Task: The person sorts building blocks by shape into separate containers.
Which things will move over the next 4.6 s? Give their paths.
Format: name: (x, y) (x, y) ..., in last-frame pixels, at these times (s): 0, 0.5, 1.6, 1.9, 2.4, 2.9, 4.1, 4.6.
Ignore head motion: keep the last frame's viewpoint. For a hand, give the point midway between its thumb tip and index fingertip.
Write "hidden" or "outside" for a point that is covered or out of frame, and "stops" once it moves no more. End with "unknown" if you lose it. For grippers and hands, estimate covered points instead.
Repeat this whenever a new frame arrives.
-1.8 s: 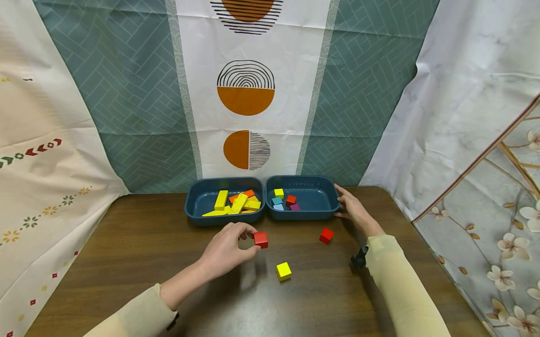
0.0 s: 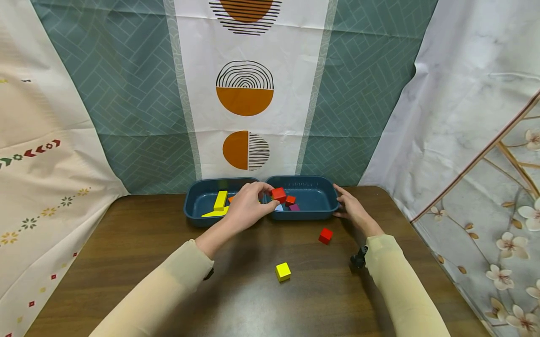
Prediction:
red cube block: (278, 195) (283, 191) (286, 190) (285, 191) (289, 208) stops
left hand: (273, 198) (279, 195) (280, 194) (280, 195) (281, 192) (277, 191) (272, 209) (267, 233)

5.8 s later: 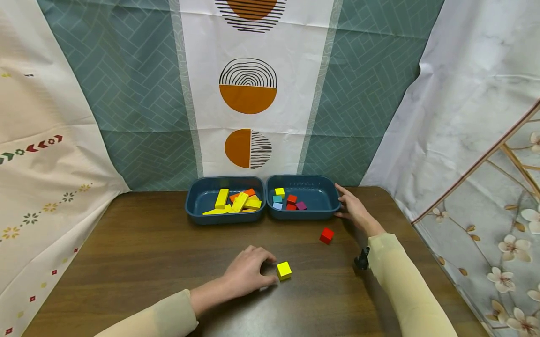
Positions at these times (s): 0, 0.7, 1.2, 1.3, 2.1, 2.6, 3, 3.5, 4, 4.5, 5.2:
yellow cube block: (284, 271) (284, 271) (284, 268) (283, 268) (281, 256) (281, 247) (281, 239) (283, 227) (287, 218) (286, 203) (284, 186)
left hand: (274, 272) (279, 275) (277, 272) (277, 272) (275, 258) (275, 249) (275, 241) (277, 231) (282, 221) (281, 207) (280, 190)

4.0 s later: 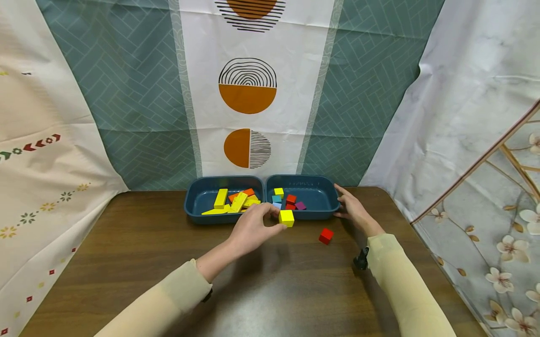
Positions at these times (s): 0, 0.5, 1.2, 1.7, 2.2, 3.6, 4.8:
yellow cube block: (286, 218) (286, 203) (284, 187) (283, 184) (287, 186) (300, 203) (300, 203)
left hand: (281, 222) (280, 207) (279, 190) (279, 185) (282, 188) (280, 189) (290, 191)

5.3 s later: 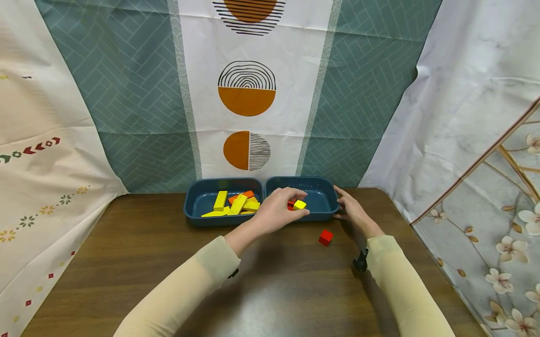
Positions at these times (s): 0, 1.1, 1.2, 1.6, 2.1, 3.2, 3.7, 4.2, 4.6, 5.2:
left hand: (306, 205) (320, 231) (319, 232) (317, 238) (319, 237) (321, 237) (322, 239) (324, 241) (324, 240) (324, 235)

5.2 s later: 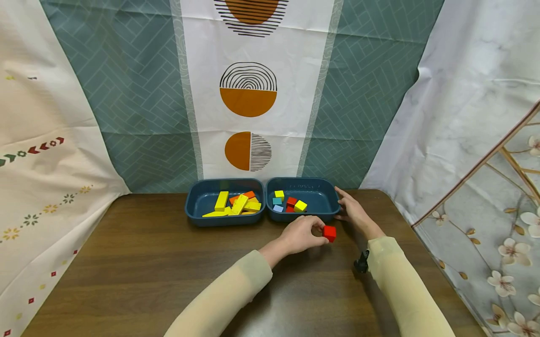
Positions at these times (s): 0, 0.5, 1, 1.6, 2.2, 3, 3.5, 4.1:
red cube block: (330, 233) (325, 220) (311, 204) (289, 188) (282, 186) (284, 188) (293, 200) (293, 200)
left hand: (325, 236) (320, 222) (306, 207) (284, 192) (277, 190) stops

